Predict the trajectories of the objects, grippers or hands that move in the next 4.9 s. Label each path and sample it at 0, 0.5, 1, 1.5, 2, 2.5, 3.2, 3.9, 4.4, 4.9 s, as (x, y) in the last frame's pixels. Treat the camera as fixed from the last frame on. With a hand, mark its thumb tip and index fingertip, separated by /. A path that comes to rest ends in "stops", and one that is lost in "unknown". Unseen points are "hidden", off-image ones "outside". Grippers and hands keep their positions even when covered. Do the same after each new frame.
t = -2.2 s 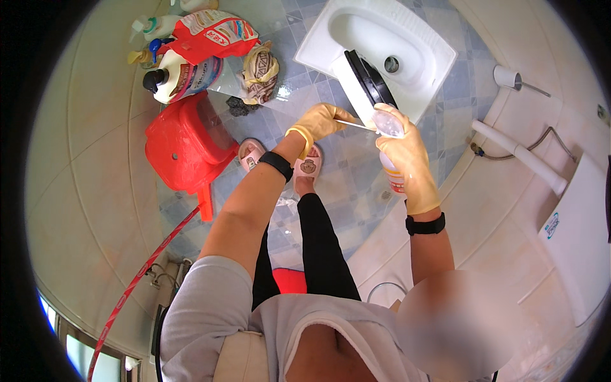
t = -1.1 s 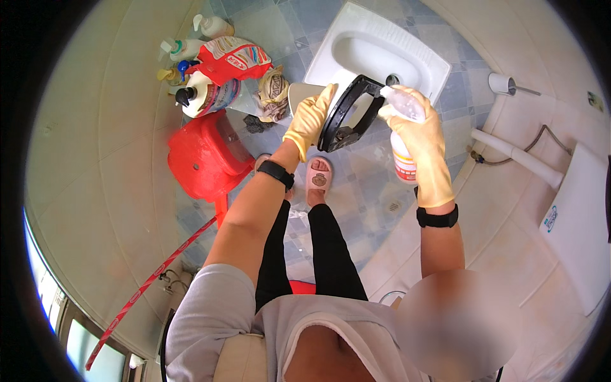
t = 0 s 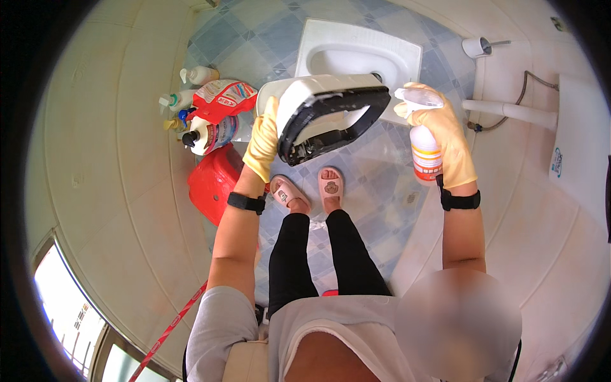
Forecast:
white hinged trash can lid with black rim: (327, 113) (312, 103) (321, 96) (331, 100) (332, 102) (310, 98) (305, 76) (312, 97) (315, 98) (316, 115)
white spray bottle with orange label: (425, 141) (424, 140) (396, 137) (384, 139) (371, 128) (413, 130) (404, 135) stops
yellow and brown patterned cloth: (264, 119) (264, 119) (264, 119) (264, 119) (264, 119) (264, 119) (264, 119) (328, 137) (311, 106) (321, 87)
left hand: (268, 96)/(291, 99) (244, 104)/(265, 128) (270, 83)/(297, 78) (304, 79)/(320, 93) (316, 77)/(324, 91) (306, 80)/(306, 82) (281, 31)/(297, 35) (303, 82)/(318, 84) (325, 82)/(342, 96) (332, 106)/(335, 109)
right hand: (411, 114)/(405, 91) (404, 110)/(401, 85) (389, 107)/(389, 88) (377, 122)/(380, 106) (364, 110)/(373, 95) (432, 129)/(445, 129) (284, 129)/(296, 123) (359, 152)/(355, 147) (332, 96)/(331, 91) (330, 61)/(332, 63)

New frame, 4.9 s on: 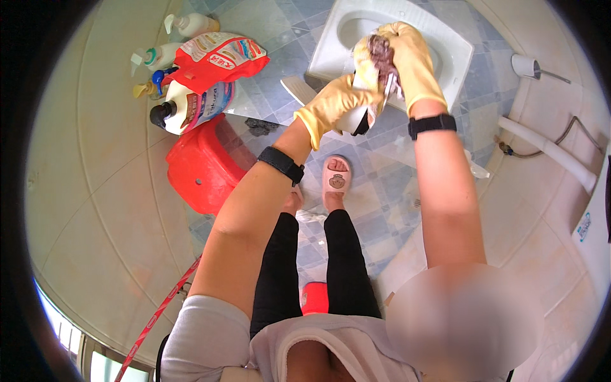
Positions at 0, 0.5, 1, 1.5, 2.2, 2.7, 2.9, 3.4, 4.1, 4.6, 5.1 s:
white hinged trash can lid with black rim: (351, 100) (351, 103) (340, 118) (346, 119) (352, 123) (353, 121) (367, 122) (355, 115) (321, 101) (355, 68) (354, 90)
yellow and brown patterned cloth: (378, 65) (389, 87) (386, 116) (393, 110) (368, 93) (372, 103) (383, 94) (389, 111) (359, 115) (397, 63) (370, 47)
left hand: (379, 95)/(378, 98) (378, 148)/(380, 125) (382, 152)/(372, 139) (366, 160)/(365, 142) (369, 159)/(365, 133) (368, 163)/(366, 135) (370, 165)/(364, 142) (390, 150)/(388, 126) (358, 124)/(358, 106) (355, 116)/(360, 97) (355, 143)/(353, 130)
right hand: (385, 33)/(383, 36) (387, 86)/(388, 86) (379, 112)/(381, 107) (382, 87)/(377, 86) (363, 87)/(364, 78) (367, 117)/(370, 106) (386, 71)/(389, 74) (380, 119)/(390, 104) (352, 122)/(356, 113) (402, 65)/(402, 55) (368, 39)/(374, 46)

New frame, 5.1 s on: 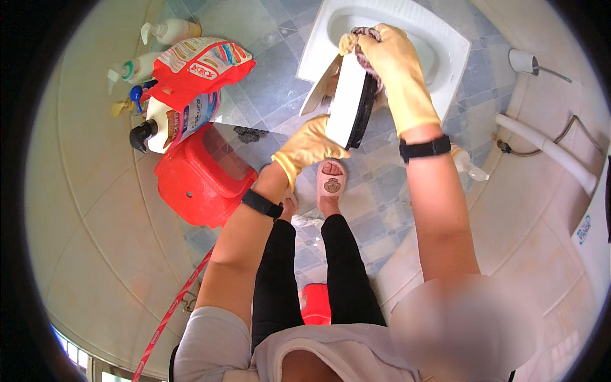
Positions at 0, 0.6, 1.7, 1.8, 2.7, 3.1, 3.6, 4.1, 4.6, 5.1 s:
white hinged trash can lid with black rim: (346, 95) (327, 119) (321, 121) (320, 116) (334, 101) (318, 113) (322, 106) (323, 115) (331, 101) (326, 107)
yellow and brown patterned cloth: (365, 53) (362, 128) (382, 124) (377, 127) (383, 120) (335, 94) (347, 115) (333, 127) (305, 128) (371, 119)
left hand: (350, 153)/(346, 138) (363, 157)/(363, 112) (346, 182)/(339, 165) (357, 178)/(350, 159) (336, 140)/(336, 117) (305, 136)/(306, 131) (302, 132)/(305, 131) (303, 134)/(307, 136) (296, 133)/(305, 136) (297, 128)/(308, 132)
right hand: (360, 40)/(366, 47) (358, 140)/(372, 111) (378, 115)/(376, 113) (372, 129)/(375, 126) (388, 111)/(385, 105) (329, 96)/(348, 66) (348, 85)/(361, 67) (337, 101)/(340, 90) (310, 130)/(313, 111) (394, 87)/(391, 81)

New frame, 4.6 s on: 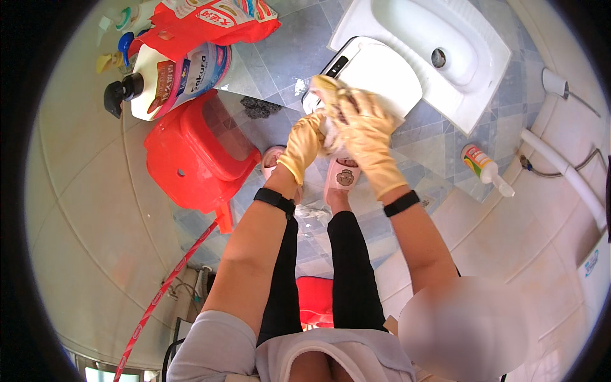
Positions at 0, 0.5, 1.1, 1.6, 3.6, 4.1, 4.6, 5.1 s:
white hinged trash can lid with black rim: (368, 81) (359, 88) (370, 82) (360, 70) (364, 78) (359, 88) (362, 87) (371, 104)
yellow and brown patterned cloth: (334, 107) (418, 111) (372, 103) (384, 92) (376, 106) (398, 95) (406, 95) (468, 172)
left hand: (322, 112)/(330, 117) (322, 105)/(333, 112) (332, 115)/(337, 111) (320, 105)/(335, 111) (332, 115)/(335, 113) (332, 112)/(336, 112) (334, 112)/(338, 112) (403, 178)/(389, 139)
right hand: (340, 111)/(348, 88) (453, 80)/(447, 73) (340, 122)/(348, 97) (338, 114)/(342, 93) (351, 110)/(360, 97) (385, 85)/(393, 76) (420, 68)/(425, 58) (491, 156)/(497, 141)

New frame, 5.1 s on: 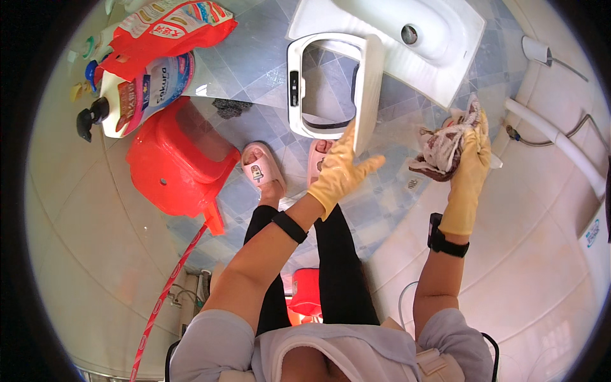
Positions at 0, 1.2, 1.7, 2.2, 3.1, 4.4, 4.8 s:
white hinged trash can lid with black rim: (336, 88) (352, 83) (356, 62) (386, 67) (394, 82) (386, 95) (382, 110)
yellow and brown patterned cloth: (447, 146) (408, 162) (368, 90) (401, 58) (394, 55) (346, 79) (341, 120)
left hand: (378, 159)/(359, 121) (348, 26)/(349, 13) (345, 29)/(349, 26) (358, 44)/(351, 37) (375, 62)/(379, 41) (325, 126)/(328, 103) (316, 66)/(316, 65)
right hand: (469, 127)/(475, 111) (423, 151)/(426, 135) (384, 59)/(388, 46) (400, 43)/(400, 39) (410, 30)/(404, 35) (346, 40)/(346, 38) (331, 81)/(330, 87)

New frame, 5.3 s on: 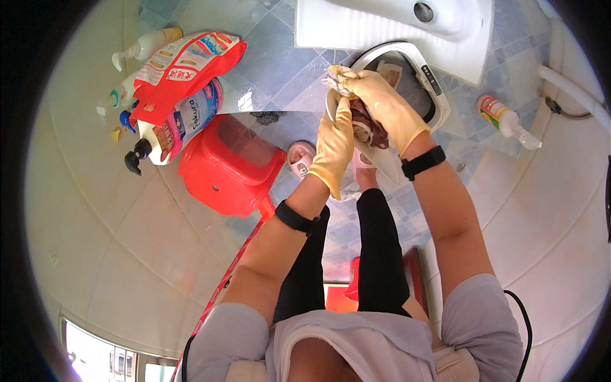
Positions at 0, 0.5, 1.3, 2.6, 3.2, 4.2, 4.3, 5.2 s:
white hinged trash can lid with black rim: (393, 100) (369, 57) (377, 58) (399, 58) (352, 64) (361, 66) (357, 59) (359, 62)
yellow and brown patterned cloth: (363, 117) (377, 88) (392, 80) (372, 76) (421, 77) (407, 84) (409, 65) (400, 55)
left hand: (349, 101)/(337, 93) (300, 73)/(302, 72) (331, 89)/(335, 91) (361, 81)/(353, 76) (314, 67)/(302, 58) (318, 74)/(304, 57) (317, 78)/(294, 46) (370, 115)/(355, 109)
right hand: (340, 84)/(337, 80) (362, 99)/(369, 104) (331, 73)/(333, 58) (356, 37)/(344, 21) (429, 45)/(426, 28) (409, 105)/(398, 97) (416, 75)/(408, 63) (396, 78)/(395, 64)

